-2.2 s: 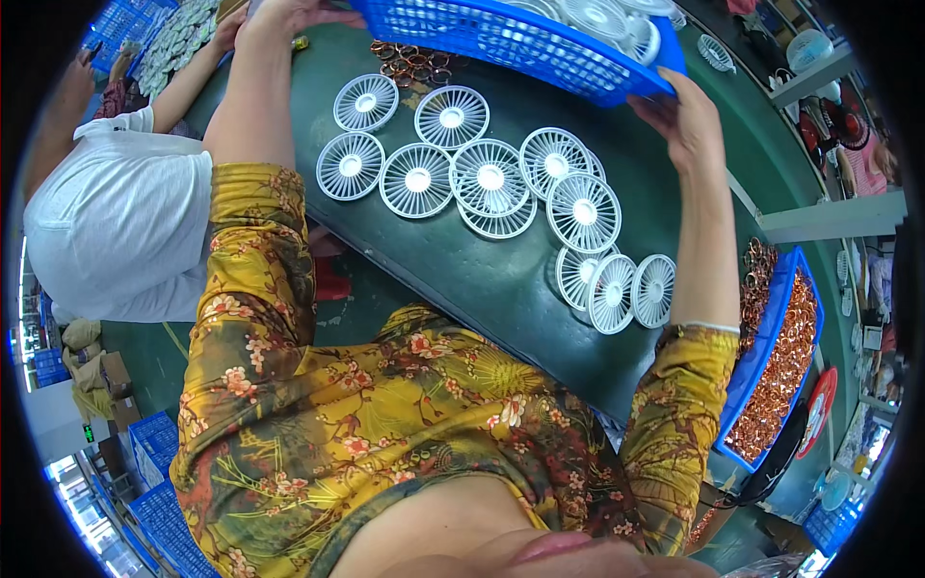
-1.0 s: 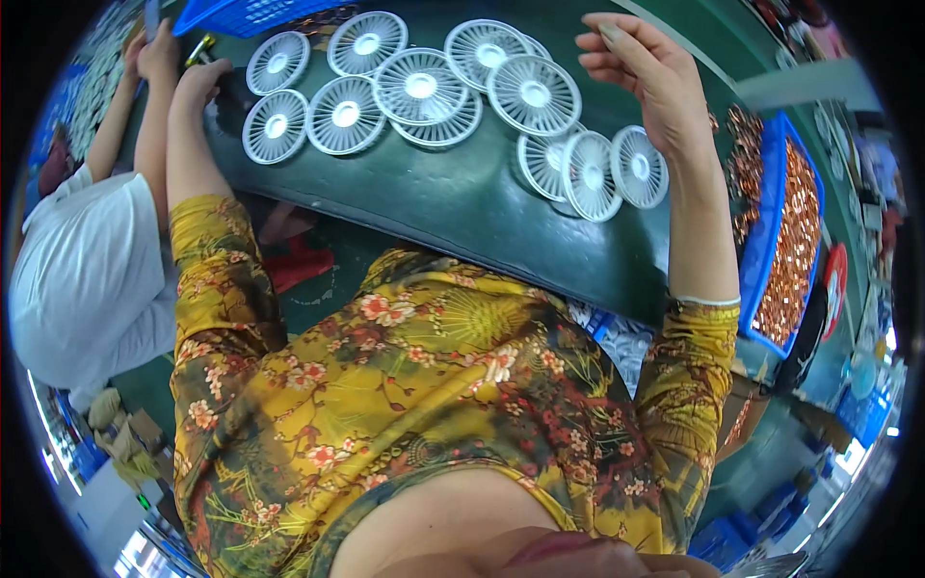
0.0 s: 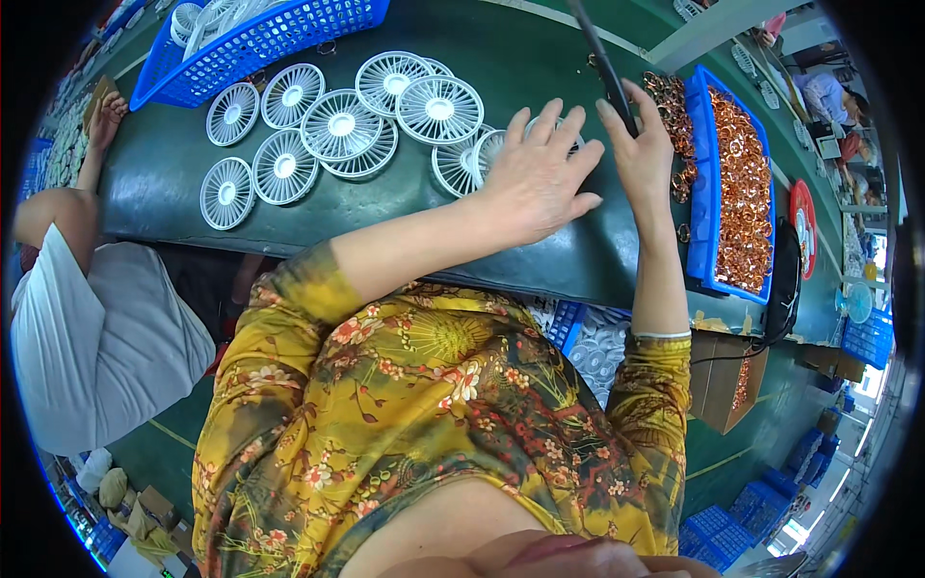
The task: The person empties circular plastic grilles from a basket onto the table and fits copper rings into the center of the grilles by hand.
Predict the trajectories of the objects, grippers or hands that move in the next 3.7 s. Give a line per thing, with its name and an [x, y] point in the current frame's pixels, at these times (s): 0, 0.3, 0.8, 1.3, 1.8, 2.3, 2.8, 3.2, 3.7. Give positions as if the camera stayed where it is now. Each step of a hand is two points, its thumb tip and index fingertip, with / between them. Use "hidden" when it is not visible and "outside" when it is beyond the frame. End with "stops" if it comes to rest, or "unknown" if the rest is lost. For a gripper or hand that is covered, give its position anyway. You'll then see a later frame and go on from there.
yellow-headed mallet: [601, 61] [607, 82] [674, 177] [635, 236] [563, 258] [608, 240] [644, 226] [600, 182] [582, 180]
white round plastic grille: [556, 142] [546, 150] [562, 189] [561, 191] [604, 166] stops
white round plastic grille: [497, 159] [482, 156] [414, 154] [414, 154] [418, 149] [525, 195] [547, 189] [459, 102] [415, 125]
white round plastic grille: [461, 162] [461, 162] [461, 162] [461, 162] [373, 153] [448, 173] stops
left hand: [589, 194]/[590, 144] [560, 189]/[573, 150] [562, 217]/[592, 163] [569, 227]/[566, 124] [422, 198]/[412, 179] [525, 229]/[536, 158] [539, 219]/[557, 164] [434, 97]/[434, 96] [391, 129]/[387, 121]
right hand: [605, 103]/[620, 87] [627, 126]/[634, 110] [685, 236]/[668, 228] [650, 320]/[652, 292] [609, 321]/[606, 294] [634, 327]/[637, 295] [654, 305]/[661, 278] [607, 233]/[620, 211] [474, 196]/[488, 193]

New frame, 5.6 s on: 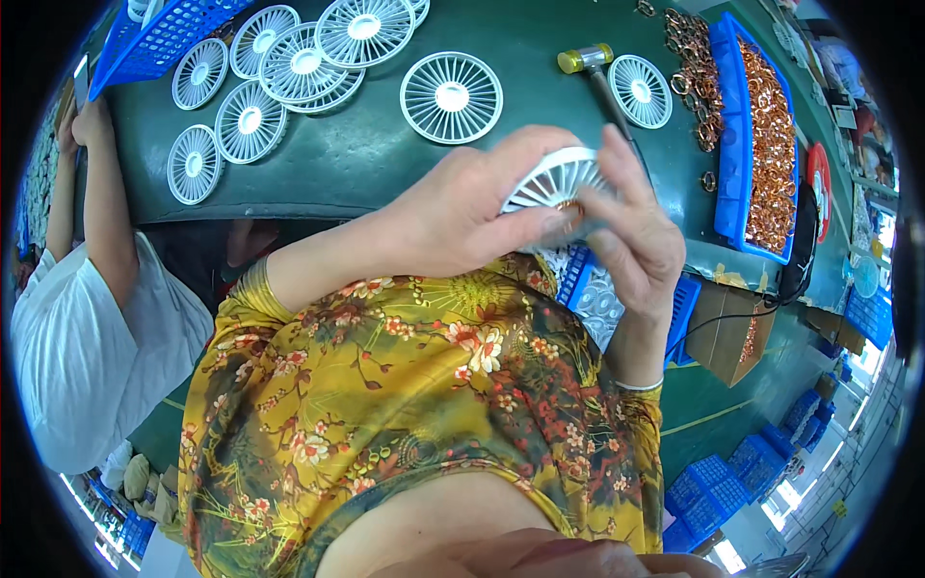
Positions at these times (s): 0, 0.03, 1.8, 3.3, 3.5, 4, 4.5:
blue plastic basket of grilles: [156, 32] [156, 32] [156, 32] [156, 32] [156, 32] outside outside
yellow-headed mallet: [616, 116] [616, 116] [344, 120] [63, 243] stops
white round plastic grille: [639, 91] [639, 91] [639, 91] [622, 27] outside outside hidden
white round plastic grille: [556, 185] [563, 177] [575, 166] [589, 53] outside outside hidden
white round plastic grille: [451, 97] [451, 97] [451, 97] [399, 105] [375, 116] [355, 144] [331, 169]
white round plastic grille: [364, 27] [364, 27] [364, 27] [314, 53] [313, 66] [283, 93] [244, 126]
white round plastic grille: [405, 6] [405, 6] [405, 6] [405, 6] [405, 6] [342, 8] [297, 40]
white round plastic grille: hidden hidden [395, 8] [395, 8] [395, 8] [371, 6] [342, 15]
left hand: [562, 222]/[580, 149] [557, 213]/[582, 154] [280, 266]/[314, 237] [439, 128]/[420, 68] [479, 89]/[470, 27] [443, 87]/[414, 37] [392, 96]/[360, 52]
right hand: [573, 241]/[579, 188] [593, 219]/[612, 169] [431, 183]/[457, 85] [586, 22]/[590, 23] outside outside outside

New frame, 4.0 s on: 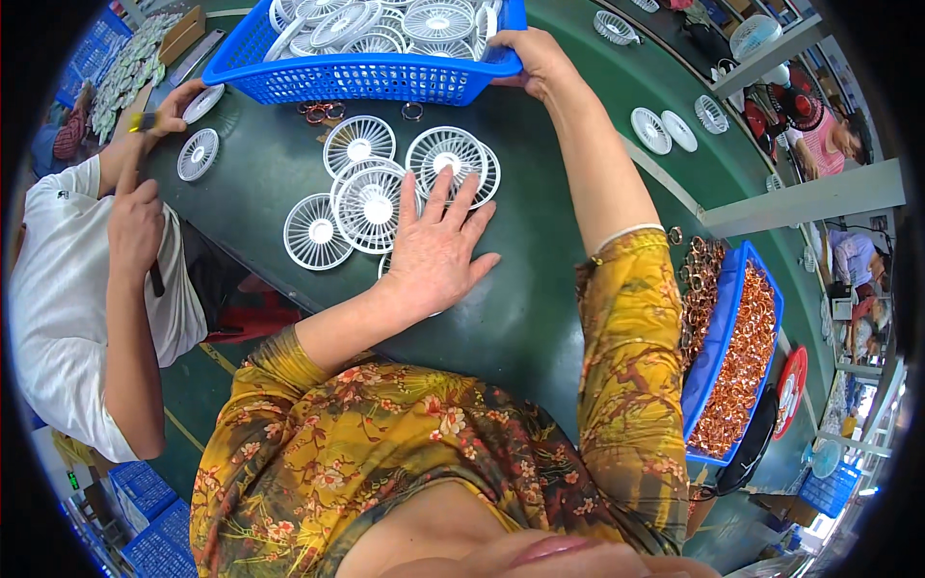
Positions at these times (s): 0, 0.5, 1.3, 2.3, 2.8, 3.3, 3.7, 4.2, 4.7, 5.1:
blue plastic basket of grilles: [369, 46] [532, 101] [585, 207] stops
white round plastic grille: [409, 272] [385, 285] [420, 280] stops
white round plastic grille: [376, 210] [337, 221] [340, 244] [340, 244] [340, 244] [340, 244] hidden hidden hidden hidden
white round plastic grille: [447, 163] [404, 170] [436, 197] stops
white round plastic grille: [468, 173] [444, 168] hidden [404, 155] stops
white round plastic grille: hidden hidden hidden [581, 271] [580, 364] [571, 369] [551, 414] [442, 226] [444, 236] [447, 245]
copper ring: hidden hidden hidden [637, 331] [601, 385] [575, 367] [553, 412] hidden hidden hidden
copper ring: hidden hidden hidden hidden hidden hidden hidden [656, 339] [612, 288] [629, 325]
left hand: [491, 258]/[487, 205] [452, 250]/[443, 203] [436, 198]/[441, 181] [545, 287]/[558, 267] [568, 350]/[575, 325] [563, 362]/[573, 332] [562, 418]/[578, 381] [445, 259]/[460, 231] [657, 195]/[665, 167] [673, 170]/[666, 146]
right hand: [485, 39]/[488, 37] [647, 157]/[642, 151] [688, 293]/[691, 288] [634, 334]/[642, 338] [573, 388]/[589, 397] [556, 374]/[572, 370] [538, 419]/[552, 398] [642, 371]/[645, 377] [607, 306]/[618, 290] [640, 330]/[645, 317]

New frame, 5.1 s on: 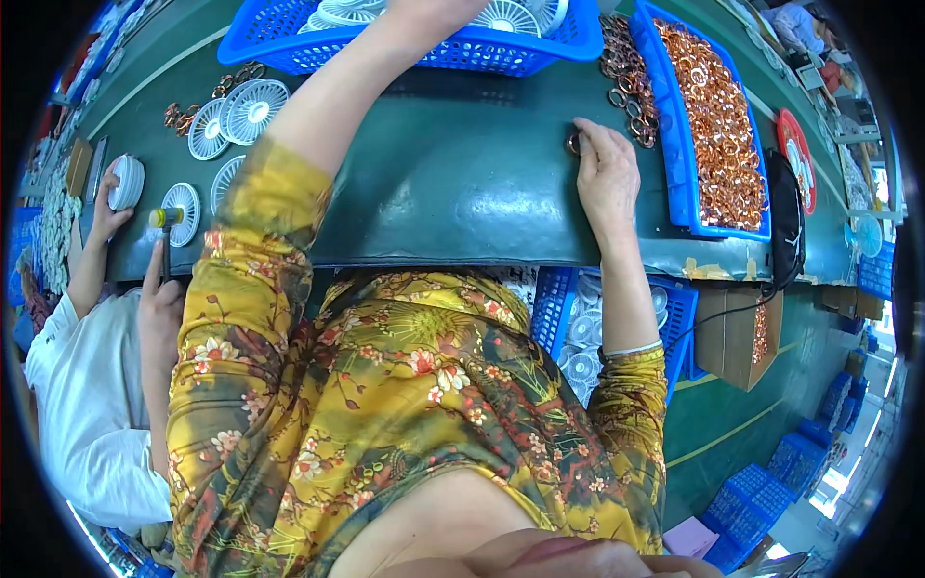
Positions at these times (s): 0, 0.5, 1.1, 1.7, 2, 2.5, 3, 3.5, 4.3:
white round plastic grille: [266, 163] [239, 176] stops
white round plastic grille: hidden [501, 156] [515, 161] [512, 213] [351, 142] [336, 145] [320, 149] [302, 155] [302, 155]
white round plastic grille: hidden hidden hidden hidden hidden hidden hidden [537, 43] [529, 160]
copper ring: [575, 143] [581, 164] [527, 168] [507, 221] hidden hidden hidden hidden hidden
copper ring: hidden hidden hidden hidden [644, 133] [620, 149] [602, 161] [604, 174] [542, 166]
left hand: outside [482, 143]/[490, 141] [495, 185]/[493, 148] [494, 230]/[508, 191] [359, 176]/[366, 138] [521, 4]/outside [508, 35]/[492, 2] [541, 51]/[527, 31] [520, 159]/[528, 116]
right hand: [585, 137]/[582, 122] [575, 183]/[584, 179] [520, 173]/[539, 164] [530, 207]/[541, 148] [642, 137]/[651, 146] [611, 149]/[624, 156] [594, 171]/[601, 168] [586, 186]/[602, 184] [530, 178]/[555, 146]

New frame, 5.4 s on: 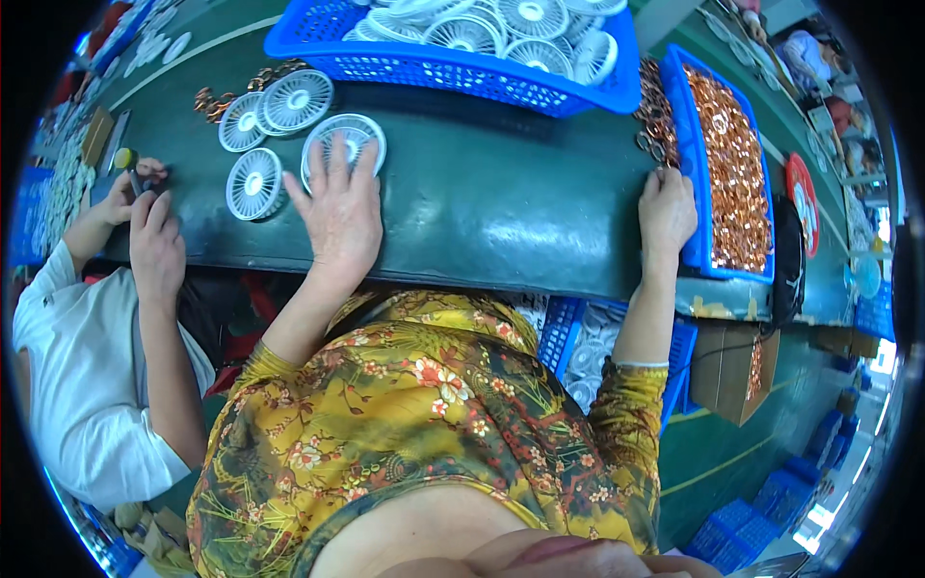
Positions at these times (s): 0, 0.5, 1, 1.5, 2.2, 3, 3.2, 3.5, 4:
white round plastic grille: hidden hidden [511, 109] [533, 194] [534, 198] [533, 240] [526, 240] [528, 232] [529, 253]
copper ring: [663, 168] [624, 170] [630, 211] [560, 214] [544, 200] [536, 253] [531, 253] [533, 240] [533, 256]
left hand: [367, 186]/[368, 143] [474, 20]/[486, 10] [480, 83]/[493, 46] [510, 170]/[518, 177] [517, 209]/[523, 165] [527, 264]/[544, 213] [522, 268]/[536, 216] [528, 234]/[530, 193] [521, 222]/[541, 216]
right hand: [655, 171]/[661, 176] [612, 174]/[619, 179] [609, 217]/[625, 220] [550, 228]/[564, 224] [541, 220]/[545, 211] [545, 251]/[559, 195] [536, 260]/[549, 212] [540, 236]/[551, 188] [519, 274]/[526, 241]

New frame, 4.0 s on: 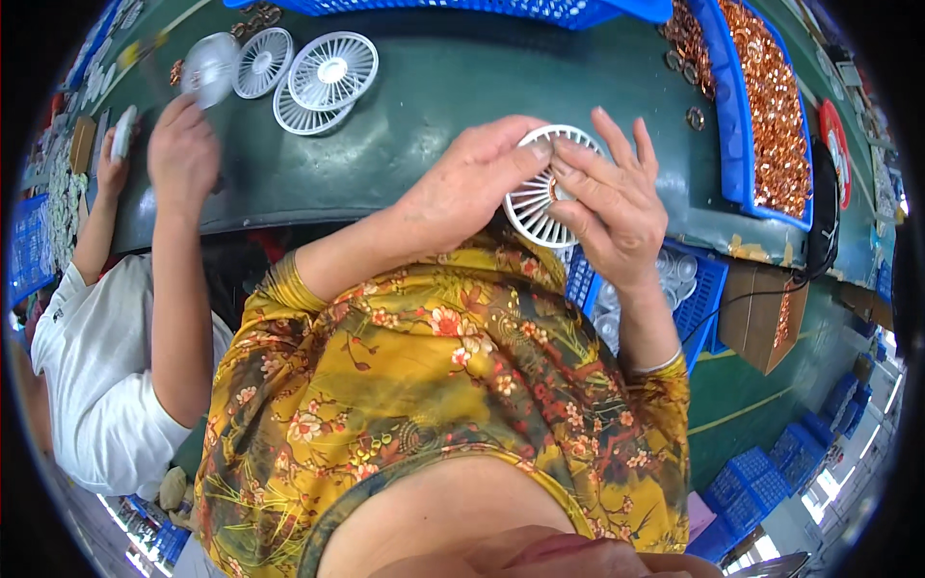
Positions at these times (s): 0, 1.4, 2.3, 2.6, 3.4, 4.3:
white round plastic grille: [555, 185] [553, 189] [545, 120] [552, 122] [558, 160] [563, 122]
copper ring: [559, 188] [575, 153] [560, 140] [569, 158] [604, 132] [576, 128]
left hand: [544, 150]/[566, 142] [561, 162]/[561, 156] [543, 135]/[547, 125] [548, 147]/[560, 134] [556, 125]/[556, 99] [557, 116]/[551, 91]
right hand: [545, 209]/[550, 171] [585, 178]/[587, 169] [569, 155]/[559, 150] [581, 161]/[569, 166] [591, 166]/[597, 156] [563, 153]/[575, 133]

